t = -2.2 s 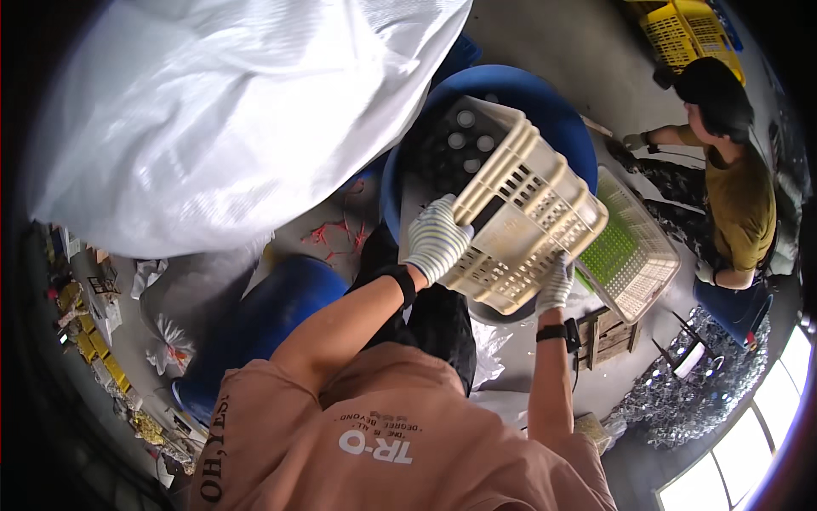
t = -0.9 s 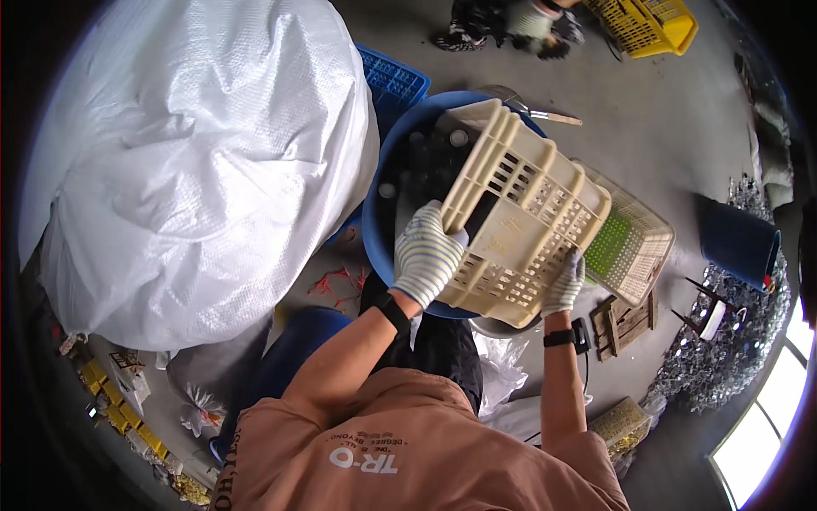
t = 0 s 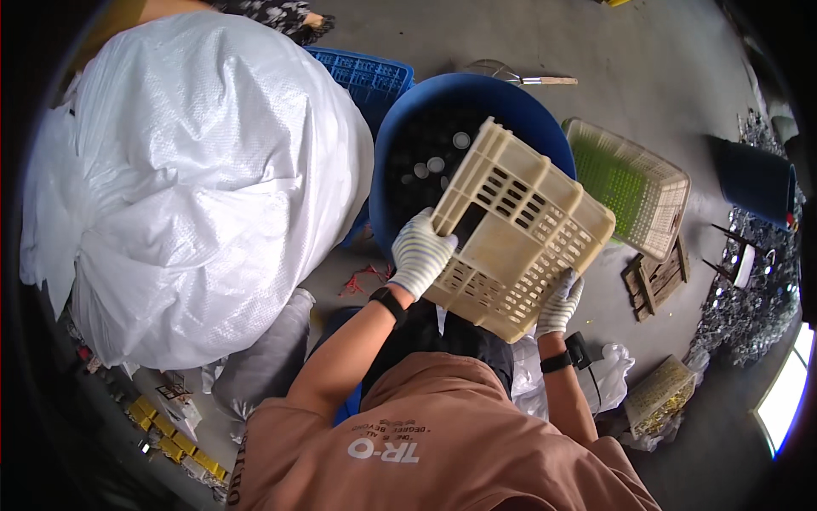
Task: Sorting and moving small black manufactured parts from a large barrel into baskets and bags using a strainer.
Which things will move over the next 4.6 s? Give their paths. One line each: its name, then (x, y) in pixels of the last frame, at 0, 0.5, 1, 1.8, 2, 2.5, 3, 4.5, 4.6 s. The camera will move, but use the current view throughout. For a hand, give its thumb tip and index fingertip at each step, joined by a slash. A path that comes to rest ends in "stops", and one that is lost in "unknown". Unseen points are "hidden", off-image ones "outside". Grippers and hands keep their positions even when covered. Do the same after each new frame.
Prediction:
beige perforated plastic basket: (514, 230) (485, 212) (514, 217) (487, 215) (513, 227) (481, 205) (515, 206) (477, 250) (479, 248)
left hand: (450, 236)/(441, 221) (436, 214)/(428, 203) (464, 239)/(447, 227) (430, 239)/(422, 228) (455, 246)/(445, 227) (435, 219)/(429, 210) (468, 227)/(455, 217) (442, 300)/(438, 294) (443, 297)/(439, 289)
right hand: (574, 270)/(569, 264) (529, 234)/(527, 236) (583, 239)/(572, 235) (555, 234)/(551, 231) (579, 258)/(576, 253) (538, 217)/(532, 216) (591, 229)/(581, 226) (554, 287)/(568, 262) (561, 284)/(574, 260)

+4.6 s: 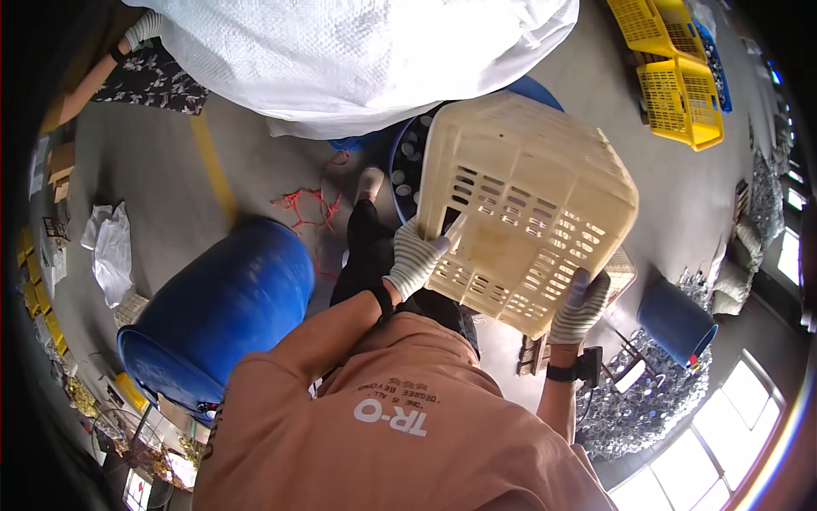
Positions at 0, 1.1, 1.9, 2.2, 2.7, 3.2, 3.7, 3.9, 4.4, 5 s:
beige perforated plastic basket: (521, 211) (489, 169) (510, 208) (503, 191) (477, 202) (483, 202) (492, 180) (490, 177) (522, 195) (496, 184)
left hand: (446, 239)/(445, 229) (452, 149)/(446, 137) (478, 182)/(477, 168) (471, 168)/(469, 155) (476, 141)/(484, 130) (468, 161)/(473, 147) (455, 162)/(449, 151) (447, 162)/(442, 152) (474, 182)/(471, 168) (455, 174)/(451, 163)
right hand: (586, 272)/(589, 263) (512, 200)/(510, 204) (524, 249)/(519, 249) (534, 236)/(526, 237) (449, 249)/(450, 249) (483, 256)/(473, 257) (521, 216)/(524, 222) (516, 207)/(519, 212) (562, 234)/(557, 234) (528, 218)/(530, 219)

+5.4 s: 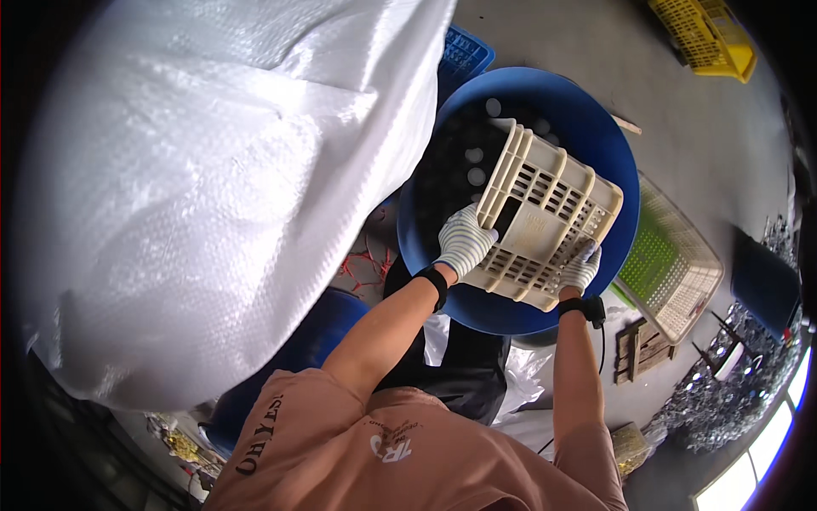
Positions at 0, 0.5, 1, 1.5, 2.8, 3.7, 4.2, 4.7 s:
beige perforated plastic basket: (541, 215) (544, 218) (562, 277) (568, 308) (593, 390) (562, 349) (551, 328) (552, 327)
left hand: (498, 233)/(491, 215) (522, 250)/(514, 229) (562, 347)/(559, 317) (550, 435)/(569, 418) (511, 434)/(539, 435) (341, 359)/(347, 350) (342, 333)/(345, 326) (333, 284)/(332, 282)
right hand: (594, 243)/(589, 241) (612, 247)/(601, 239) (605, 342)/(598, 326) (614, 435)/(609, 405) (583, 465)/(585, 459) (572, 400)/(571, 398) (565, 382)/(570, 381) (489, 345)/(489, 347)

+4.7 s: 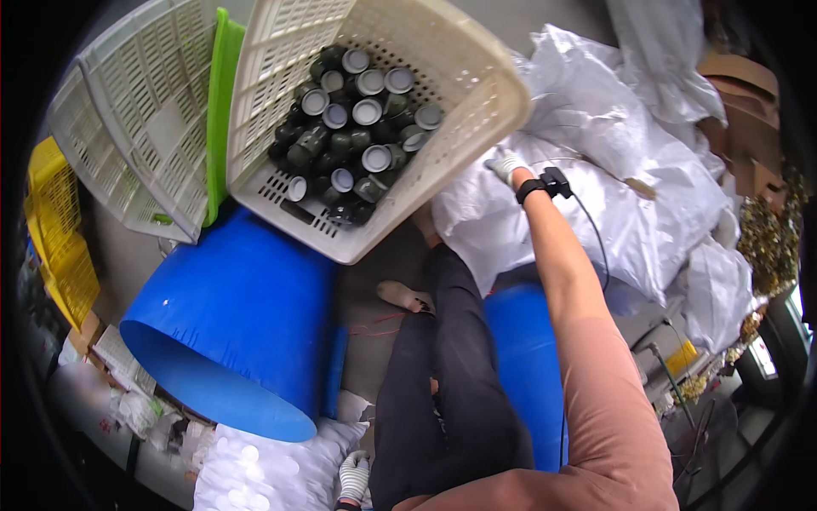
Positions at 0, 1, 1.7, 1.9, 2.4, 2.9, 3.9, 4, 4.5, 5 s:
wire strainer with wooden handle: (523, 151) (529, 130) outside hidden (155, 496) hidden (240, 417) (242, 401) (254, 325) (231, 348)
left hand: (363, 457)/(366, 453) (352, 441)/(357, 437) (373, 481)/(328, 453) outside/(298, 505) (259, 486)/(253, 458) outside (262, 389)/(267, 388) (275, 382)/(278, 381) (300, 311)/(311, 309) (294, 345)/(301, 345)
right hand: (489, 162)/(503, 146) (535, 150)/(539, 148) unknown

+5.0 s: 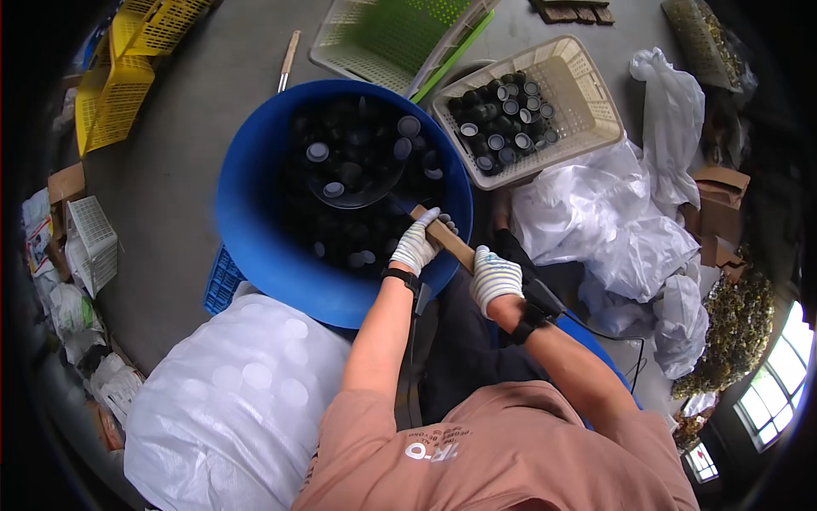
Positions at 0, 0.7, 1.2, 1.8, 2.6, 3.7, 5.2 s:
wire strainer with wooden handle: (377, 179) (386, 217) (455, 175) (547, 126) (323, 240) (367, 184) (429, 2)
left hand: (436, 210)/(438, 214) (467, 248)/(468, 251) (544, 255)/(536, 253) (564, 193)/(552, 189) (409, 276)/(402, 282) (432, 227)/(441, 229) (499, 108)/(483, 109)
right hand: (479, 269)/(482, 261) (531, 307)/(531, 296) (575, 334)/(583, 315) (586, 259)/(580, 259) (461, 320)/(471, 327) (438, 254)/(451, 246) (513, 124)/(509, 139)

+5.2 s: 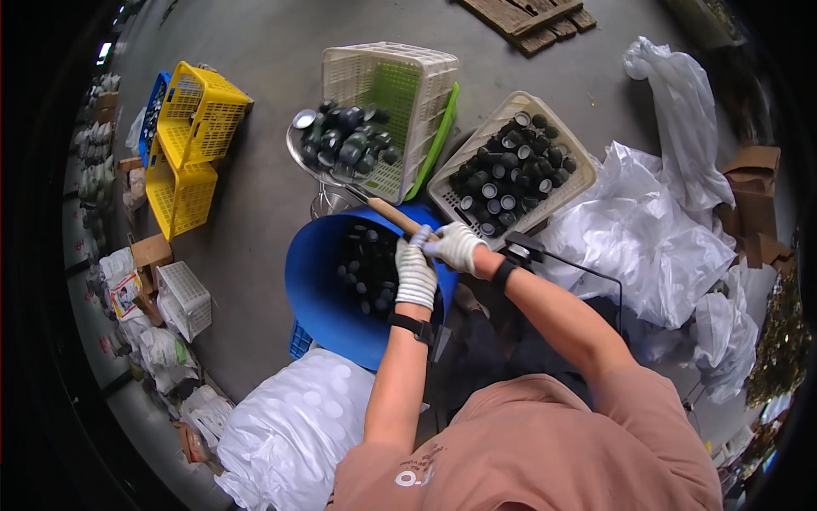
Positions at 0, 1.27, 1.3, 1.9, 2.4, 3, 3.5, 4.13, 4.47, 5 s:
wire strainer with wooden handle: (351, 172) (376, 303) (374, 302) (376, 293) (374, 294) (378, 305) (345, 294) (366, 312) (352, 329) (370, 294)
left hand: (424, 229)/(419, 228) (414, 319)/(421, 318) (414, 321)/(420, 320) (413, 341)/(420, 337) (391, 383)/(398, 377) (403, 400)/(405, 394) (427, 376)/(429, 369) (418, 345)/(427, 337) (394, 323)/(417, 312) (409, 343)/(419, 336)
right hand: (421, 250)/(431, 254) (409, 330)/(418, 334) (407, 332)/(415, 336) (427, 346)/(435, 338) (403, 311)/(410, 306) (420, 320)/(425, 314) (392, 283)/(403, 276) (399, 298)/(417, 299) (406, 333)/(420, 339) (435, 249)/(436, 244)

